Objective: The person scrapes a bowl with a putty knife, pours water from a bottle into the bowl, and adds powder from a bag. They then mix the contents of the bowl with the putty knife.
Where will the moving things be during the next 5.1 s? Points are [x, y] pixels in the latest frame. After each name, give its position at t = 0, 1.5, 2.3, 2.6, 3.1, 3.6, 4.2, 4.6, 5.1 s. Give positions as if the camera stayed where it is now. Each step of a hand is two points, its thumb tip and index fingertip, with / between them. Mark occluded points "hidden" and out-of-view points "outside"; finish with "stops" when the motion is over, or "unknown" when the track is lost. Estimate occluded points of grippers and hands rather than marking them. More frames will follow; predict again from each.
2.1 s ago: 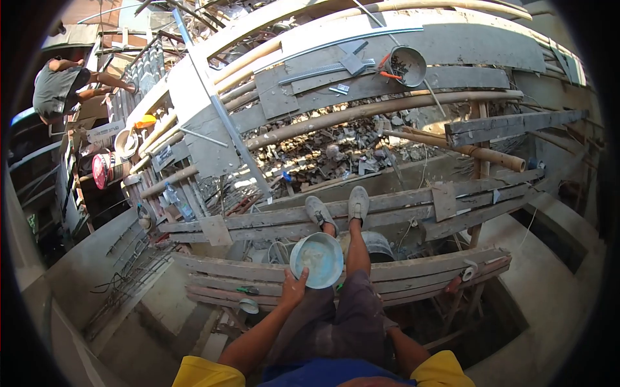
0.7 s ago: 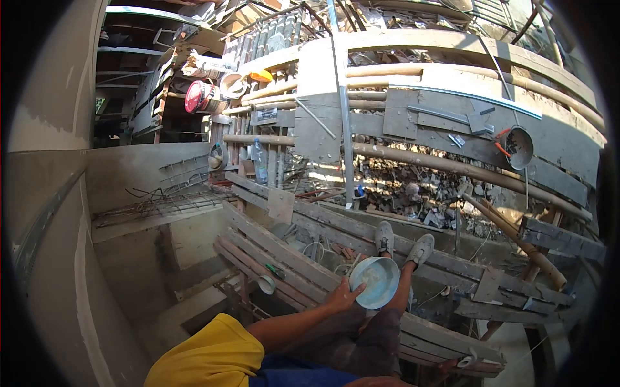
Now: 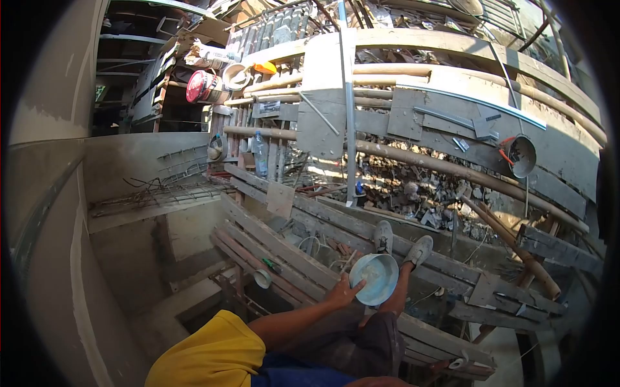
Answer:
light blue bowl: [374, 279] [385, 277] [386, 291] [379, 297] [365, 289] [297, 258] [266, 247] [264, 252] [253, 240]
left hand: [365, 282]/[348, 280] [376, 282]/[360, 279] [379, 296]/[359, 294] [371, 301]/[353, 300] [355, 294]/[341, 293] [286, 262]/[280, 266] [254, 250]/[256, 261] [250, 254]/[255, 265] [238, 245]/[249, 258]
right hand: [402, 347]/[400, 346] [527, 194]/[527, 193] [430, 331]/[425, 336] [420, 338]/[414, 343] [420, 329]/[417, 333] [392, 325]/[392, 329] [370, 299]/[373, 309] [363, 283]/[366, 291] [336, 257]/[340, 264]

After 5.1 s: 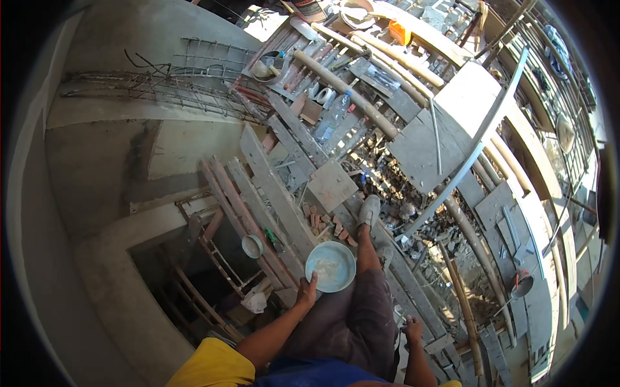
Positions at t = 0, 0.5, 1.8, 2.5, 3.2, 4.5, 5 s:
light blue bowl: [330, 267] [319, 232] [234, 125] [251, 143] [235, 105] [313, 46] [386, 16]
left hand: [315, 272]/[307, 277] [302, 235]/[292, 245] [222, 123]/[219, 137] [239, 143]/[232, 152] [221, 104]/[220, 118] [297, 41]/[298, 55] [369, 7]/[363, 19]
right hand: [408, 316]/[406, 321] [390, 275]/[389, 280] [277, 162]/[279, 168] [297, 187]/[304, 189] [265, 133]/[270, 136] [372, 54]/[377, 58] [442, 70]/[439, 77]

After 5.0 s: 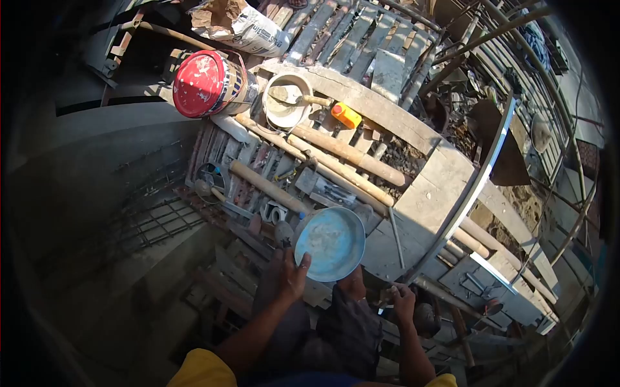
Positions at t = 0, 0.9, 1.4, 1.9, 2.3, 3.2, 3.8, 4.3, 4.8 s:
light blue bowl: [329, 244] [322, 201] [338, 173] [401, 128] [377, 91] [319, 152] [300, 221] [311, 198] [334, 125]
left hand: [305, 254]/[301, 250] [308, 193]/[295, 199] [328, 158]/[310, 165] [390, 113]/[379, 130] [361, 86]/[339, 104] [304, 170]/[318, 177] [300, 242]/[321, 242] [300, 229]/[316, 223] [372, 189]/[372, 200]
right hand: [394, 286]/[391, 284] [379, 204]/[384, 198] [400, 170]/[408, 144] [442, 133]/[442, 119] [441, 102]/[440, 101] [396, 90]/[398, 85] [321, 154]/[331, 150] [319, 159]/[324, 152] [328, 89]/[324, 88]

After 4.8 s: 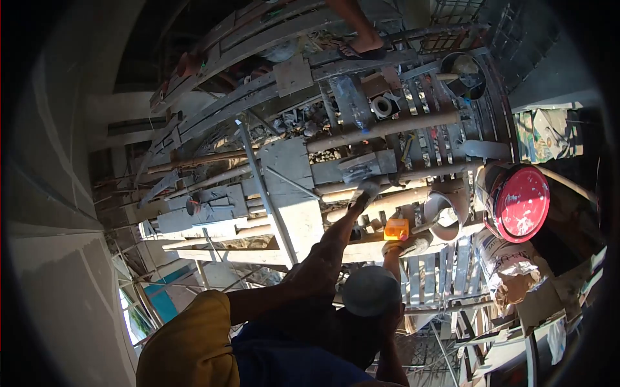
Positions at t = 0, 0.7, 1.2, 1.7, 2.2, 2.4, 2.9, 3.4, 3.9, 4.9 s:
light blue bowl: [371, 291] [400, 252] [433, 155] [434, 147] stops
left hand: [327, 284]/[323, 275] [354, 304]/[355, 299] [399, 216]/[399, 212] [407, 221]/[407, 215] [422, 215]/[424, 207] [429, 217]/[435, 208] [433, 213]/[444, 205] [419, 216]/[435, 205] [426, 223]/[439, 210] [410, 169]/[413, 148]
right hand: [387, 304]/[393, 298] [416, 264]/[414, 257] [449, 165]/[451, 164] [439, 161]/[440, 165] [462, 179]/[463, 181] [470, 188]/[471, 188] [477, 196]/[476, 195] [474, 207]/[477, 206] [492, 240]/[498, 241] [447, 212]/[454, 207]

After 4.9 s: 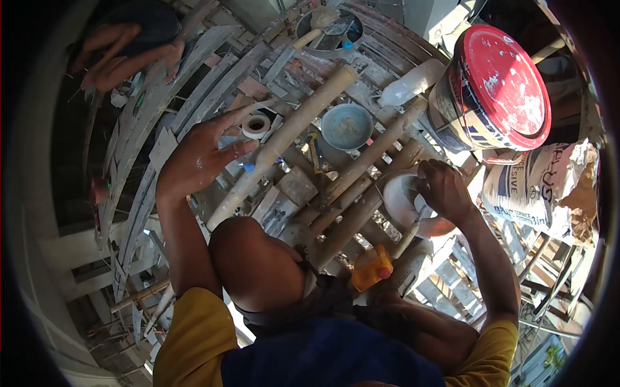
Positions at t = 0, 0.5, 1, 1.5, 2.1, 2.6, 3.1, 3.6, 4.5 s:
clear plastic bottle with loop handle: [412, 83] [412, 83] [412, 83] [412, 83] [418, 78] [399, 64] [431, 151] [416, 145] [432, 110]
small white bottle cap: hidden hidden hidden hidden hidden [403, 42] [467, 112] [469, 64] [391, 24]
left hand: [256, 145]/[248, 109] [250, 156]/[234, 157] [256, 164]/[241, 162] [306, 161]/[297, 151] [291, 171]/[282, 160] [393, 74]/[382, 35] [474, 114]/[474, 77] [474, 83]/[478, 48] [406, 36]/[395, 22]
right hand: [417, 186]/[423, 169] [405, 223]/[403, 213] [401, 215]/[403, 206] [414, 111]/[409, 99] [394, 87]/[387, 77] [395, 71]/[419, 50] [428, 160]/[454, 112] [442, 183]/[446, 72] [411, 133]/[427, 87]

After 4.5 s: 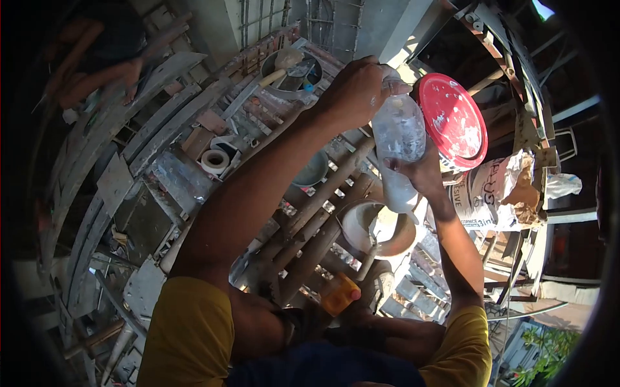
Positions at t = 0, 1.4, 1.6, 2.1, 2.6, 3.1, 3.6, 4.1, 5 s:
clear plastic bottle with loop handle: [399, 145] [368, 156] [367, 160] [368, 155] [394, 137] [388, 129] [370, 125] [368, 109] [357, 114]
small white bottle cap: [390, 79] [331, 53] [335, 53] [338, 56] hidden hidden hidden [320, 93] [332, 127]
left hand: [402, 91]/[391, 77] [353, 57]/[331, 57] [356, 61]/[333, 57] [359, 66]/[338, 56] [394, 101]/[377, 89] [381, 93]/[380, 81] [376, 105]/[375, 84] [331, 98]/[329, 85] [340, 140]/[338, 128]
right hand: [388, 163]/[400, 127] [379, 166]/[381, 142] [385, 172]/[381, 146] [379, 170]/[380, 141] [382, 153]/[402, 127] [373, 144]/[392, 119] [357, 139]/[365, 113] [354, 111]/[371, 98] [365, 119]/[380, 108]

